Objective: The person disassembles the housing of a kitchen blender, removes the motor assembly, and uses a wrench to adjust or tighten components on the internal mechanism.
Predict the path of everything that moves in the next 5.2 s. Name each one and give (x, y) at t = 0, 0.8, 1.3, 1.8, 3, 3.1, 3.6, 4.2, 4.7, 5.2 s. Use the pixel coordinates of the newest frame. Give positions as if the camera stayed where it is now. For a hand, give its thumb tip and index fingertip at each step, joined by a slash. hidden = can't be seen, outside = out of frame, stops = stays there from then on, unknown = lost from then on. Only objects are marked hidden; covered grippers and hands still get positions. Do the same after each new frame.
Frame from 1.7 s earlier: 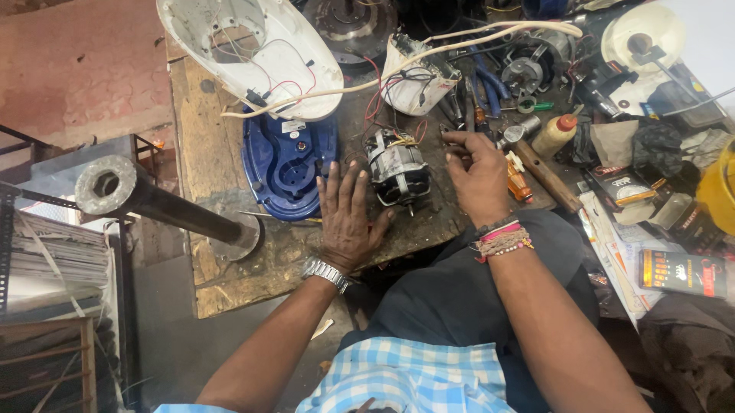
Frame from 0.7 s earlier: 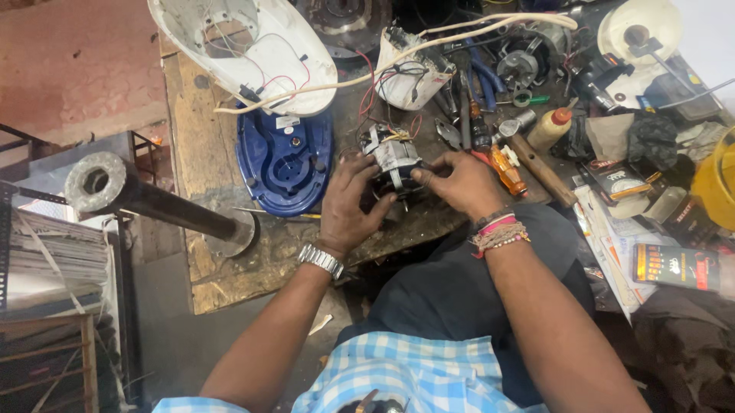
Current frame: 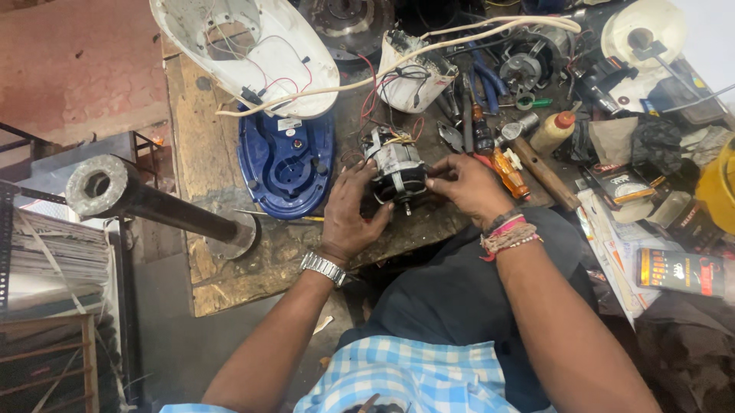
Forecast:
electric blender motor: (396, 166) (396, 166) (398, 164) (397, 164) (388, 148) (392, 148) (384, 149) (380, 147) (380, 147) (380, 140)
left hand: (388, 205)/(373, 165) (388, 204)/(376, 171) (380, 196)/(374, 169) (380, 198)/(374, 169) (391, 143)/(391, 127) (394, 146)/(393, 125) (383, 155)/(381, 129) stops
right hand: (424, 180)/(430, 173) (420, 185)/(432, 173) (421, 182)/(434, 172) (421, 181)/(434, 172) (437, 161)/(440, 146) (440, 155)/(441, 144) (433, 158)/(434, 149) (432, 163)/(432, 151) (433, 155)/(435, 143) (589, 80)/(589, 68)

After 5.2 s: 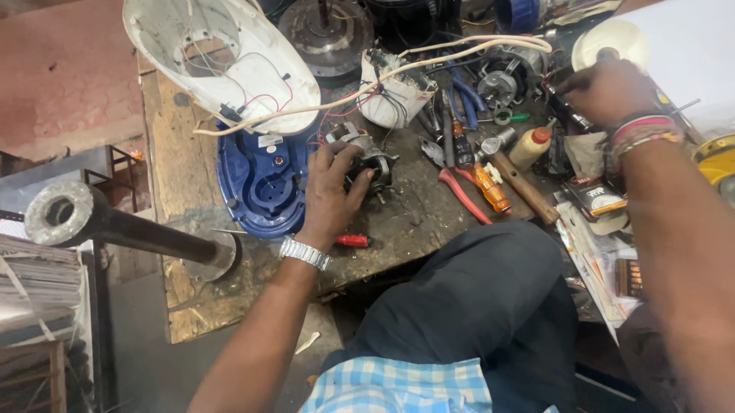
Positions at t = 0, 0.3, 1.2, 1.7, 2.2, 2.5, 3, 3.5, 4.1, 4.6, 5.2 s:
metal T-handle socket wrench: hidden hidden hidden hidden hidden hidden hidden hidden (561, 92) (470, 128) (434, 186)
left hand: (368, 175)/(357, 150) (370, 176)/(360, 149) (371, 174)/(361, 149) (371, 175)/(360, 149) (372, 175)/(361, 145) (373, 175)/(361, 147) (372, 173)/(360, 146) (370, 173)/(358, 145) (371, 173)/(358, 145) (373, 178)/(359, 144) (386, 189)/(373, 143)
right hand: (564, 97)/(564, 86) (546, 99)/(556, 100) (544, 113)/(549, 100) (547, 95)/(561, 74) (546, 113)/(546, 81) (550, 118)/(561, 100) (530, 115)/(550, 96) (565, 130)/(565, 105) (584, 90)/(582, 74) (490, 102)/(507, 94) (434, 189)/(438, 175)

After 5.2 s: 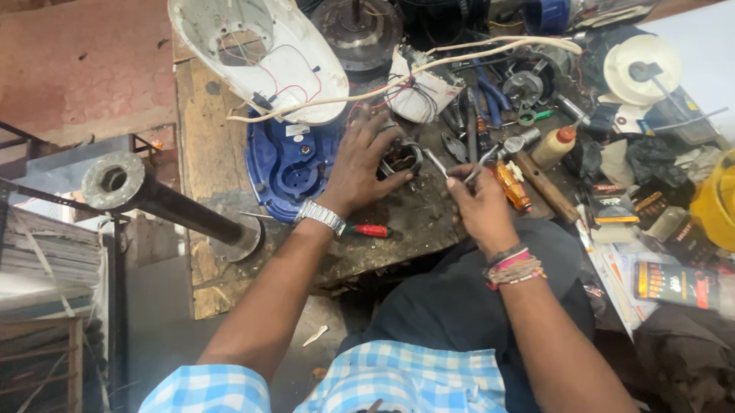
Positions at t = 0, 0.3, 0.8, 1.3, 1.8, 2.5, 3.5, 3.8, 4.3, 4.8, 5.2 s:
metal T-handle socket wrench: (452, 177) (435, 175) (436, 173) (436, 173) (438, 174) (438, 172) (436, 169) (427, 181) (446, 173) (436, 179) (428, 168)
left hand: (406, 176)/(398, 130) (411, 175)/(401, 127) (414, 175)/(408, 132) (415, 172)/(410, 133) (415, 172)/(411, 133) (418, 168)/(413, 136) (416, 173)/(414, 135) (415, 170)/(415, 135) (422, 171)/(412, 129) (415, 178)/(402, 137) (409, 177)/(391, 138)
right hand: (453, 179)/(457, 166) (435, 181)/(438, 163) (439, 168)/(430, 165) (444, 167)/(433, 163) (434, 175)/(430, 167) (433, 181)/(441, 162) (421, 170)/(426, 165) (437, 185)/(432, 152) (455, 188)/(471, 157) (432, 188)/(427, 187) (430, 196)/(435, 163)

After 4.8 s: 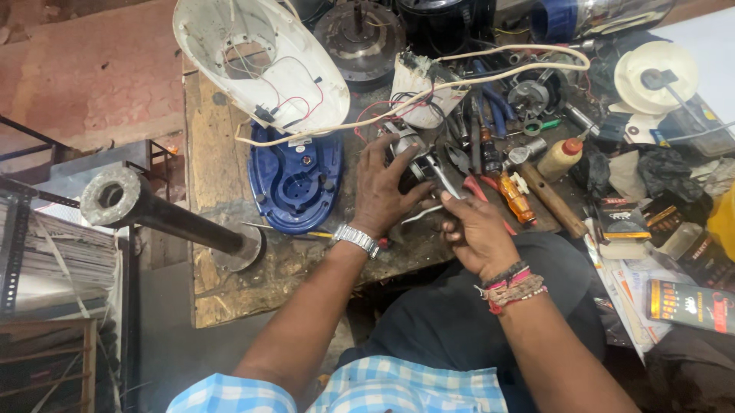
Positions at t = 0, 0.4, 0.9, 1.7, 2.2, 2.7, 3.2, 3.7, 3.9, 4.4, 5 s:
metal T-handle socket wrench: (449, 188) (441, 177) (457, 181) (456, 213) (459, 208) (437, 207) (410, 203) (415, 213) (421, 215) (433, 232) (423, 231)
left hand: (428, 186)/(414, 146) (422, 185)/(404, 147) (431, 185)/(420, 145) (389, 153)/(383, 155) (403, 147)/(365, 145) (416, 204)/(398, 176) (401, 185)/(385, 183) (409, 195)/(401, 200) (409, 191)/(401, 199) (427, 206)/(442, 176) (431, 201)/(435, 162)
right hand: (446, 196)/(440, 196) (443, 206)/(448, 172) (452, 202)/(454, 169) (456, 228)/(459, 211) (462, 215)/(486, 160) (458, 215)/(457, 186) (436, 229)/(426, 205) (430, 235)/(430, 218) (431, 234)/(432, 217) (429, 240)/(433, 225) (429, 241)/(436, 226)

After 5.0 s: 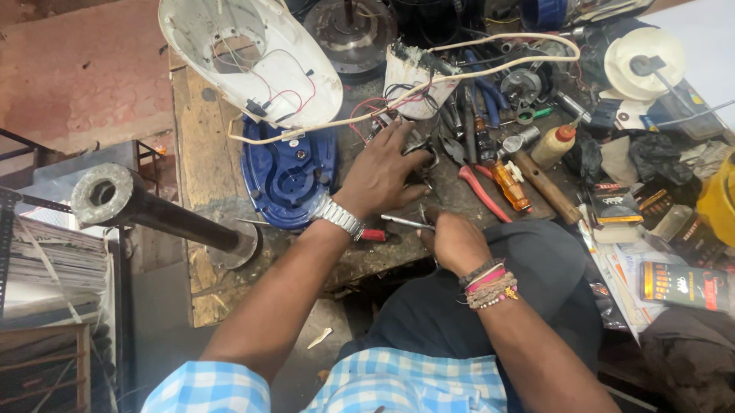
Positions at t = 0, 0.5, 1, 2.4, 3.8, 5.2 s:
metal T-handle socket wrench: (416, 224) (420, 215) (461, 179) (449, 171) (462, 186) (465, 188)
left hand: (423, 193)/(426, 154) (421, 186)/(418, 139) (413, 177)/(413, 128) (405, 176)/(418, 142) (434, 171)/(444, 163) (429, 164)/(444, 138)
right hand: (422, 233)/(428, 218) (427, 217)/(432, 212) (467, 175)/(460, 175) (444, 197)/(450, 164) (467, 199)/(493, 161) (462, 200)/(467, 187)

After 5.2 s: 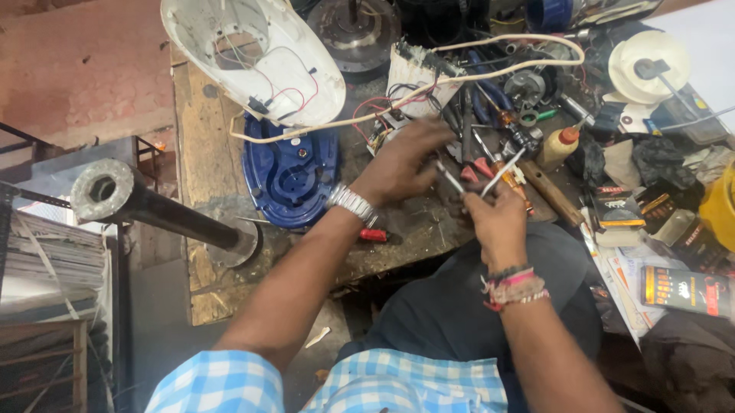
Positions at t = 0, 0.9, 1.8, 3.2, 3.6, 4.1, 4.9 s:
electric blender motor: (402, 143) (402, 144) (412, 162) (410, 178) stops
metal T-handle socket wrench: (463, 187) (442, 191) hidden (451, 204) stops
left hand: (428, 162)/(442, 137) (413, 144)/(375, 108) (415, 165)/(405, 124) (411, 156)/(410, 138) (409, 157)/(411, 138) (410, 156)/(411, 138) (407, 158)/(409, 133)
right hand: (461, 198)/(466, 186) (446, 184)/(453, 163) (426, 145)/(423, 123) (427, 150)/(427, 145) stops

